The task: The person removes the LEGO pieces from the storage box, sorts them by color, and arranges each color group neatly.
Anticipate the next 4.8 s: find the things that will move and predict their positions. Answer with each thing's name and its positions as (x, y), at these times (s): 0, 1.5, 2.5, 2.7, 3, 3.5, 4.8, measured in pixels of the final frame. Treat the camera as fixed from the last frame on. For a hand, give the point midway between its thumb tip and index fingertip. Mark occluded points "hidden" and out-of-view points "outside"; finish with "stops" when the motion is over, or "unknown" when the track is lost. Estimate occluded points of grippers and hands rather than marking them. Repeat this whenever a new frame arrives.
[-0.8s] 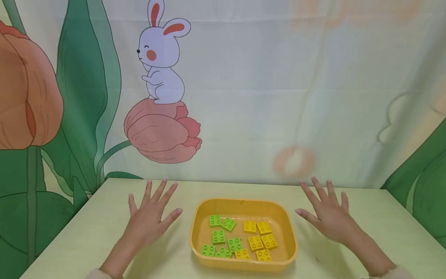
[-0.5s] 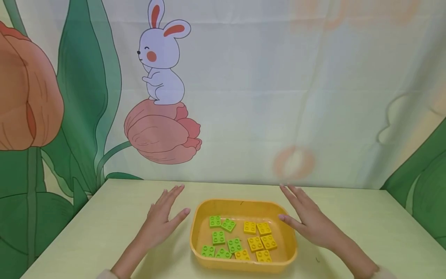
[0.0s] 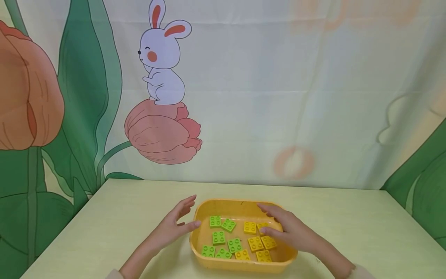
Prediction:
yellow LEGO brick: (256, 244) (254, 245) (302, 208) (304, 212) (307, 217) (308, 218) hidden
left hand: (202, 202) (203, 218) stops
right hand: (256, 211) (252, 235) (296, 202) (299, 206) (302, 211) (303, 212) (274, 217)

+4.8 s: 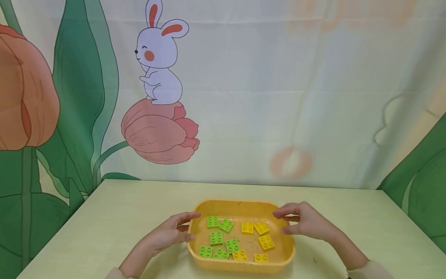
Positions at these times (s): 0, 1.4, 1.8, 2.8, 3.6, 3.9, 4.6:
yellow LEGO brick: (240, 256) (240, 256) (241, 253) (287, 215) (295, 229) stops
right hand: (272, 216) (238, 247) (240, 244) (282, 209) (289, 221) (290, 223) (291, 216)

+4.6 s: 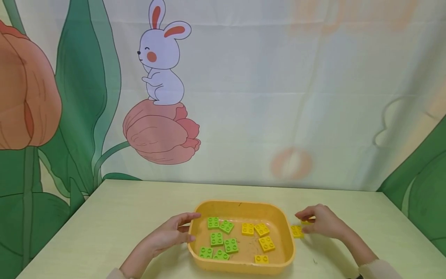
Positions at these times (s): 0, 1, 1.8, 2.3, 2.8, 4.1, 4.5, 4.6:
yellow LEGO brick: (248, 229) (248, 229) (248, 229) (247, 228) (255, 220) (316, 223) (314, 227) (314, 227)
right hand: (291, 216) (257, 213) (246, 220) (246, 223) (254, 215) (311, 219) (308, 221) (307, 221)

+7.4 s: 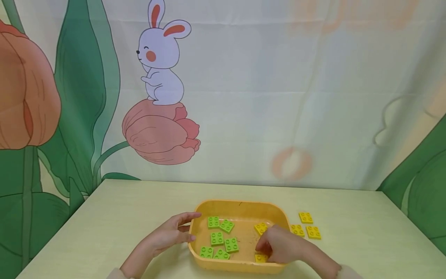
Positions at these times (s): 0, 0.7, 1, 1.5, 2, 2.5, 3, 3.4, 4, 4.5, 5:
yellow LEGO brick: (261, 258) (260, 257) (261, 252) (295, 222) (326, 222) (334, 230) (331, 232) stops
right hand: (257, 248) (257, 246) (258, 243) (290, 217) (318, 215) (326, 223) (323, 225) (324, 226) (317, 214) (289, 214) (265, 224)

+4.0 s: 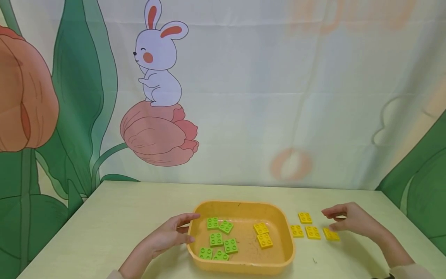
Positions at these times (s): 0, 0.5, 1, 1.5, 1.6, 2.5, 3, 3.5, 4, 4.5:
yellow LEGO brick: (265, 241) (265, 241) (265, 241) (263, 241) (263, 241) (260, 244) (267, 229) (293, 225) (315, 236) (310, 249)
right hand: (316, 214) (288, 215) (264, 225) (260, 231) (262, 233) (257, 236) (263, 224) (286, 219) (307, 229) (304, 240)

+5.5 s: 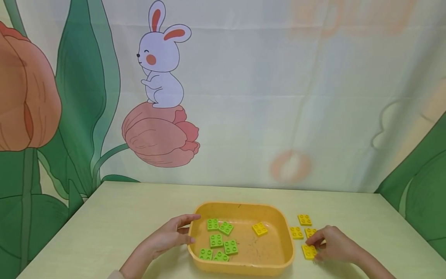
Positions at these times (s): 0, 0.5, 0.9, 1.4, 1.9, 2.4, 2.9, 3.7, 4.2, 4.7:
yellow LEGO brick: (259, 229) (259, 229) (259, 229) (259, 229) (259, 229) (257, 229) (257, 230) (287, 219) (314, 231) (330, 245)
right hand: (303, 244) (302, 241) (298, 224) (270, 217) (258, 219) (259, 224) (258, 225) (280, 215) (305, 226) (320, 238)

